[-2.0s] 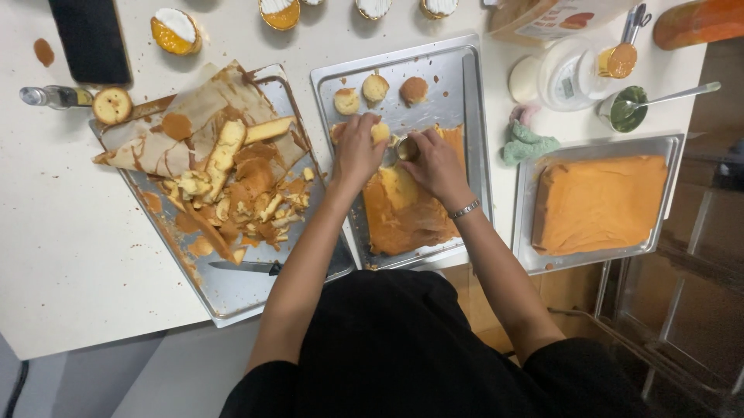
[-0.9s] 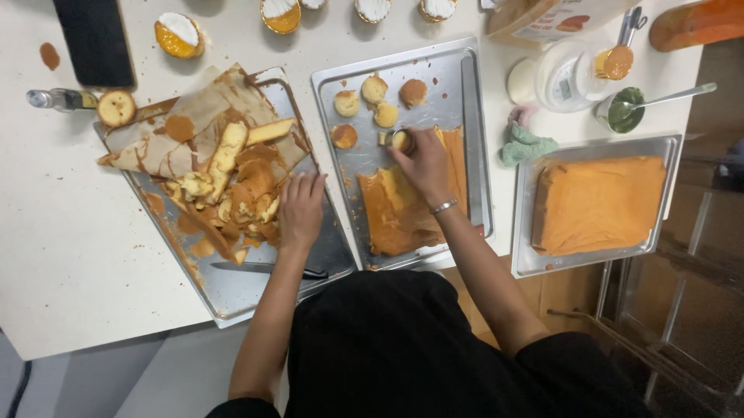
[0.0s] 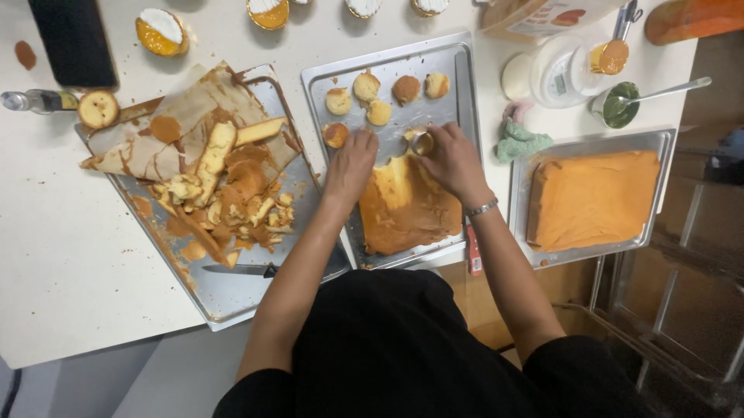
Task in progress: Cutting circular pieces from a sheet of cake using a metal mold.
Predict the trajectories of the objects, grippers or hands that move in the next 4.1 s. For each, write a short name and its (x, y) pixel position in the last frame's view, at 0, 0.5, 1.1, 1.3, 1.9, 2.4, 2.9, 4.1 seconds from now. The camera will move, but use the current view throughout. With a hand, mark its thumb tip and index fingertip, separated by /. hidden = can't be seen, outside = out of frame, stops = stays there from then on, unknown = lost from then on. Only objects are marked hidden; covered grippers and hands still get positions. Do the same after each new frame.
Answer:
round metal mold: (422, 144) (421, 143) (414, 137) (417, 134) (463, 109) (445, 140) (447, 144) (446, 130)
left hand: (363, 155)/(370, 137) (359, 158)/(365, 151) (235, 232)/(227, 227) (244, 227)/(228, 216) (407, 139)/(413, 133) (265, 205)/(261, 196) (238, 225)/(230, 220) (415, 132)/(423, 119)
right hand: (417, 159)/(427, 128) (413, 159)/(424, 129) (409, 152)/(414, 123) (420, 149)/(426, 126) (460, 119)/(469, 107) (436, 155)/(451, 127) (437, 157)/(453, 133) (445, 139)/(454, 134)

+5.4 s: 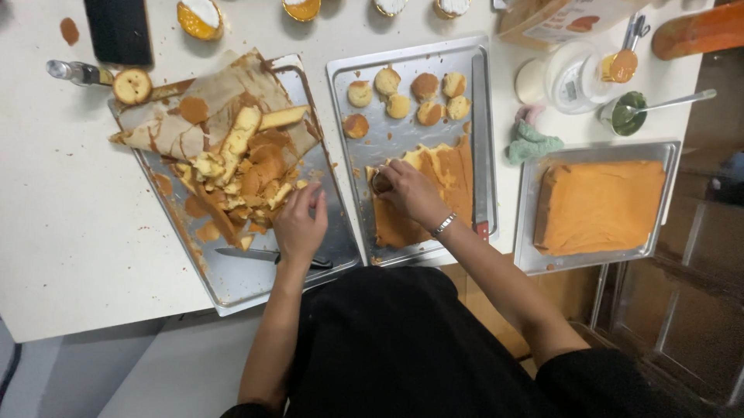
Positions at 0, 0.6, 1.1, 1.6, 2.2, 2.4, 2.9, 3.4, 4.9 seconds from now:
round metal mold: (381, 181) (375, 180) (393, 147) (406, 140) (402, 177) (403, 174) (423, 153) (425, 168) (471, 154)
brown-topped cake round: hidden hidden (391, 148) (393, 128) (395, 137) stops
left hand: (322, 197)/(319, 188) (358, 185)/(367, 158) (343, 185)/(341, 175) (325, 201)/(315, 187) (333, 213)/(326, 198) (337, 214)/(330, 200) (373, 175)/(383, 164) (267, 199)/(260, 188) (397, 170)/(402, 161)
right hand: (382, 196)/(379, 169) (376, 193)/(378, 169) (385, 162)/(396, 134) (405, 154)/(413, 128) (397, 193)/(401, 165) (395, 188)/(408, 165) (420, 166)/(430, 138) (424, 185)/(430, 152) (461, 166)/(477, 141)

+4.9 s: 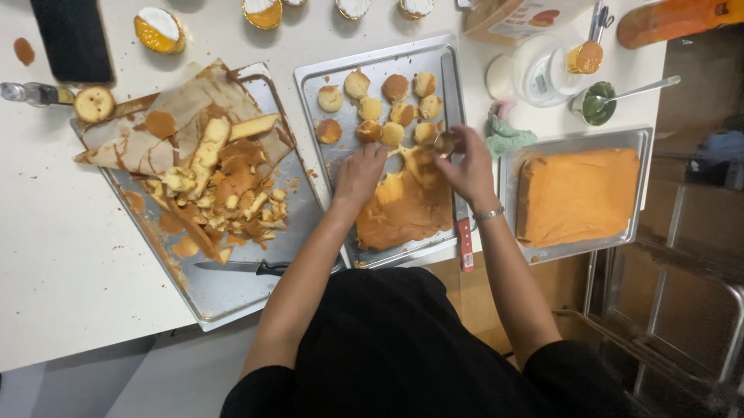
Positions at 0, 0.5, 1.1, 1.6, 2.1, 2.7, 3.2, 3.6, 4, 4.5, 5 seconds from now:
round metal mold: (445, 143) (418, 155) (419, 157) (445, 119) (443, 200) (455, 202) (452, 208) (373, 189) (361, 184) stops
left hand: (374, 165)/(378, 155) (307, 181)/(303, 172) (223, 210)/(213, 207) (359, 227)/(344, 210) (392, 224)/(374, 206) (404, 239)/(388, 217) (367, 208)/(353, 197) (362, 222)/(346, 196) (365, 224)/(351, 201) (363, 225)/(352, 204) (327, 193)/(337, 175)
right hand: (436, 155)/(451, 129) (412, 170)/(423, 143) (406, 164)/(430, 155) (450, 123)/(447, 119) (452, 201)/(447, 195) (464, 202)/(455, 197) (461, 205)/(460, 198) (377, 204)/(375, 176) (364, 200)/(361, 173) (354, 197)/(355, 176) (361, 192)/(364, 173)

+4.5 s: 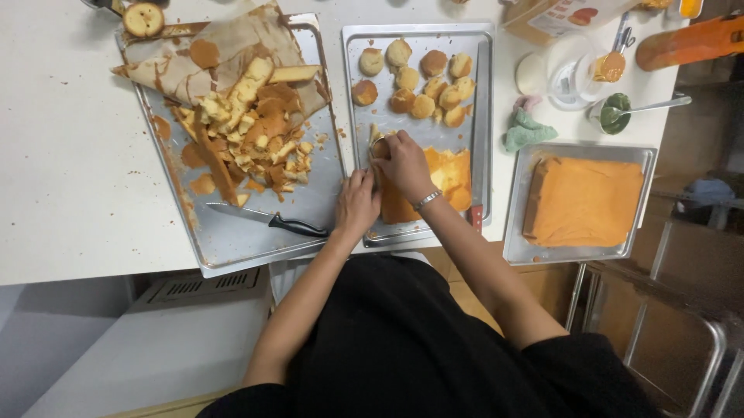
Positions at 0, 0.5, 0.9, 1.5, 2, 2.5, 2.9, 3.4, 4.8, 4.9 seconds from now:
round metal mold: (380, 150) (384, 146) (454, 135) (404, 166) (385, 169) (379, 165) (408, 130) (407, 163) (437, 159) (426, 166)
orange-topped cake round: hidden (388, 147) (443, 135) (437, 135) stops
brown-topped cake round: hidden hidden hidden hidden hidden (379, 165) (395, 129) stops
left hand: (381, 191)/(373, 169) (352, 152)/(366, 136) (369, 147)/(363, 137) (243, 180)/(222, 163) (250, 189)/(228, 173) (333, 204)/(325, 186) (357, 204)/(354, 188) (367, 202)/(365, 186) (320, 146)/(317, 143) (295, 147)/(287, 138)
right hand: (378, 161)/(383, 139) (385, 157)/(391, 138) (439, 145)/(448, 134) (402, 181)/(410, 150) (383, 183)/(383, 156) (368, 173)/(386, 156) (404, 141)/(410, 127) (401, 178)/(408, 148) (431, 170)/(441, 143) (420, 179)/(430, 150)

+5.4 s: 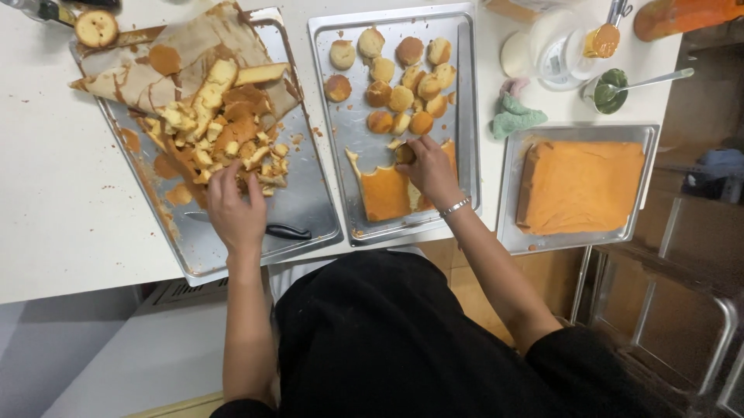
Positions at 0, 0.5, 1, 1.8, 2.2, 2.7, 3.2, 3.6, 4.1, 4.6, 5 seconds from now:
round metal mold: (405, 153) (407, 158) (442, 131) (419, 156) (430, 115) (445, 158) (442, 161) (452, 151) (460, 113) (472, 188) (452, 186)
left hand: (251, 178)/(239, 164) (358, 173)/(365, 157) (378, 160)/(381, 152) (241, 165)/(232, 155) (292, 165)/(280, 145) (338, 180)/(337, 168) (404, 148)/(408, 146) (397, 149)/(398, 150) (263, 146)/(259, 145) (442, 168)/(448, 160) (422, 162)/(421, 161)
right hand: (400, 170)/(408, 144) (400, 172)/(407, 144) (441, 144)/(450, 130) (406, 168)/(424, 152) (430, 130)/(438, 118) (440, 172)/(450, 144) (434, 173)/(445, 149) (446, 156)/(456, 145) (459, 123)/(463, 116) (464, 196)/(479, 174) (446, 198)/(459, 173)

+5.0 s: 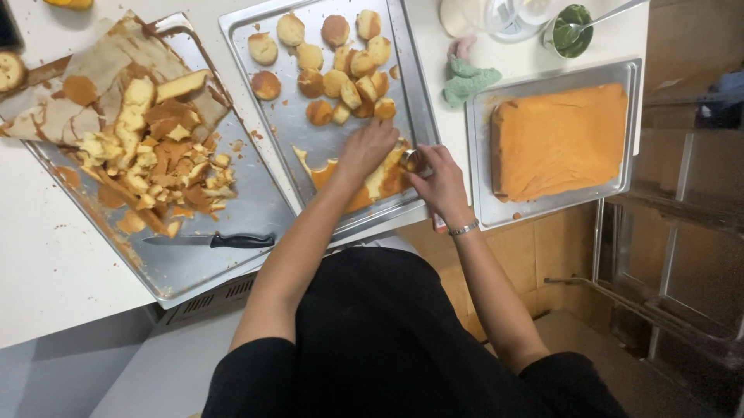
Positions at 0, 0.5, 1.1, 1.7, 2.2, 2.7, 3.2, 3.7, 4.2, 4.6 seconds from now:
round metal mold: (413, 161) (403, 159) (404, 168) (403, 113) (390, 164) (387, 166) (393, 149) (464, 178) (418, 139) (371, 164)
star-shaped cake scrap: hidden (272, 154) (178, 140) stops
left hand: (385, 139)/(385, 138) (266, 166)/(267, 153) (158, 208)/(150, 195) (172, 198)/(150, 183) (221, 197)/(206, 178) (238, 196)/(227, 178) (329, 185)/(329, 169) (415, 153)/(420, 147) (345, 165)/(345, 155) (154, 208)/(145, 204)
right hand: (408, 175)/(418, 146) (399, 173)/(405, 143) (398, 181)/(406, 156) (403, 127)/(410, 112) (387, 180)/(391, 150) (385, 181)/(386, 152) (394, 165)/(397, 135) (475, 184)/(476, 172) (423, 143)/(425, 137) (370, 177)/(376, 147)

